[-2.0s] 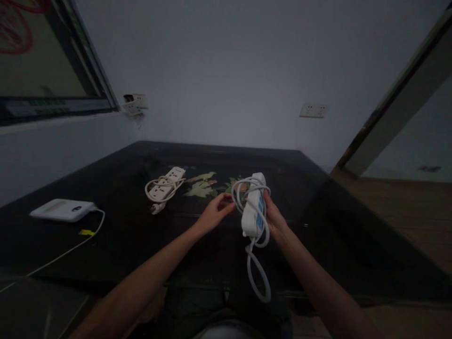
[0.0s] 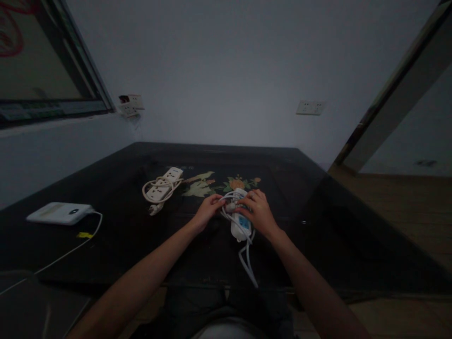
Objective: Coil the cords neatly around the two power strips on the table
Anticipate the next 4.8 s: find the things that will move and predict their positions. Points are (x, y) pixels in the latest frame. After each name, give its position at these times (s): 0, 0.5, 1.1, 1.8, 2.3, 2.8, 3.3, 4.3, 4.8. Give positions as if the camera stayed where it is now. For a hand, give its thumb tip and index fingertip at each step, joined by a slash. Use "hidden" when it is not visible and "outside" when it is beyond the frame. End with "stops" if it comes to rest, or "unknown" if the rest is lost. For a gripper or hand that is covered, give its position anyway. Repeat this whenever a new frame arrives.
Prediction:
left hand: (228, 200)/(226, 201) (227, 202)/(224, 198) (228, 205)/(232, 196) (227, 224)/(240, 218) (217, 231)/(227, 229) (232, 238)/(239, 230) (236, 239)/(241, 226) (220, 217)/(227, 211) (227, 231)/(239, 230)
right hand: (236, 208)/(236, 205) (295, 179)/(286, 184) (286, 181)/(285, 182) (281, 181)/(280, 182) (274, 193)/(274, 191) (280, 206)/(281, 204) (281, 206)/(282, 204) (282, 207)/(282, 204) (286, 219)/(280, 218)

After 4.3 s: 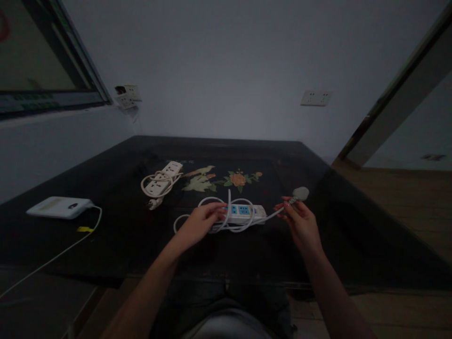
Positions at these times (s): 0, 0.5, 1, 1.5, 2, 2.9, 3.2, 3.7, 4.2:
left hand: (220, 213)/(228, 206) (227, 226)/(239, 225) (234, 226)/(248, 221) (237, 228)/(248, 223) (238, 231)/(251, 223) (226, 228)/(234, 223) (219, 224)/(225, 219) (143, 186)/(139, 181) (119, 173)/(116, 165)
right hand: (284, 203)/(284, 199) (289, 215)/(283, 213) (273, 236)/(265, 233) (259, 241)/(253, 243) (252, 232)/(243, 229) (240, 228)/(233, 216) (243, 227)/(242, 221) (249, 221)/(246, 211) (243, 229)/(242, 206)

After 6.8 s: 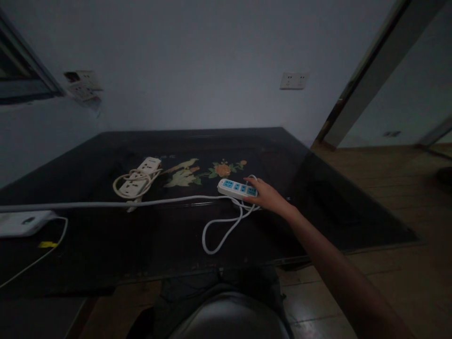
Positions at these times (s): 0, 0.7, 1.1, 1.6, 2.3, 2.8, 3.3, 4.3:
right hand: (245, 198)/(244, 179) (245, 206)/(244, 207) (245, 205)/(245, 206) (253, 208)/(245, 205) (254, 207)/(250, 204) (253, 205)/(249, 203) (244, 217)/(249, 208) (247, 214)/(247, 206)

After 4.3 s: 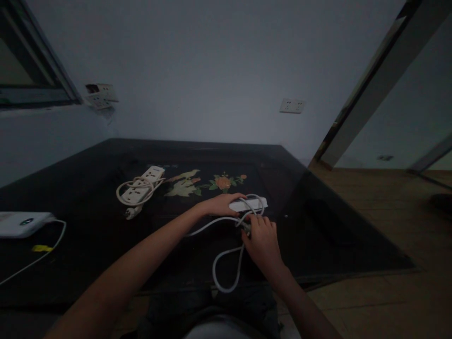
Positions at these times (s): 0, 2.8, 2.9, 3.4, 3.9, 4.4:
white power strip with blue sockets and cord: (241, 204) (196, 196) (197, 197) (199, 195) stops
left hand: (238, 215)/(247, 198) (196, 200)/(190, 183) (197, 202)/(192, 184) (201, 207)/(195, 184) (200, 205)/(196, 190) (200, 207)/(194, 182)
right hand: (246, 228)/(246, 220) (267, 162)/(266, 156) (261, 173)/(260, 169) (248, 181)/(246, 173) (217, 195)/(217, 197) (215, 181)/(216, 182)

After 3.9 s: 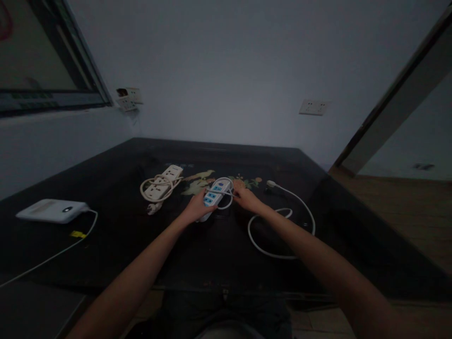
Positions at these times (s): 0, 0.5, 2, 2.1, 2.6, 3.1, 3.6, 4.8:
white power strip with blue sockets and cord: (215, 196) (218, 196) (201, 176) (206, 179) (227, 206) (237, 218) (242, 219) (238, 220)
left hand: (217, 206)/(212, 191) (216, 208)/(212, 183) (206, 187)/(193, 169) (210, 191)/(201, 172) (228, 216)/(228, 198) (235, 227)/(236, 210) (223, 219)/(221, 192) (144, 185)/(146, 187)
right hand: (233, 197)/(232, 200) (233, 183)/(233, 184) (276, 180)/(275, 179) (276, 181)/(276, 179) (283, 192)/(282, 191) (282, 197)/(281, 194) (265, 228)/(260, 225) (304, 236)/(297, 232)

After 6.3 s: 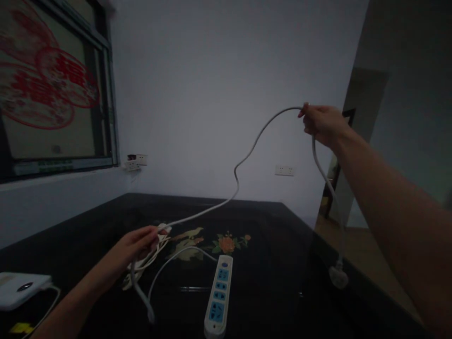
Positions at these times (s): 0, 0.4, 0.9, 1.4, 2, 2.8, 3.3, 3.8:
right hand: (304, 102)/(301, 116) (300, 55)/(300, 70) (286, 135)/(287, 138) (261, 163)/(259, 164) (233, 216)/(223, 206) (280, 200)/(281, 200) (301, 146)/(306, 153) (291, 130)/(291, 131)

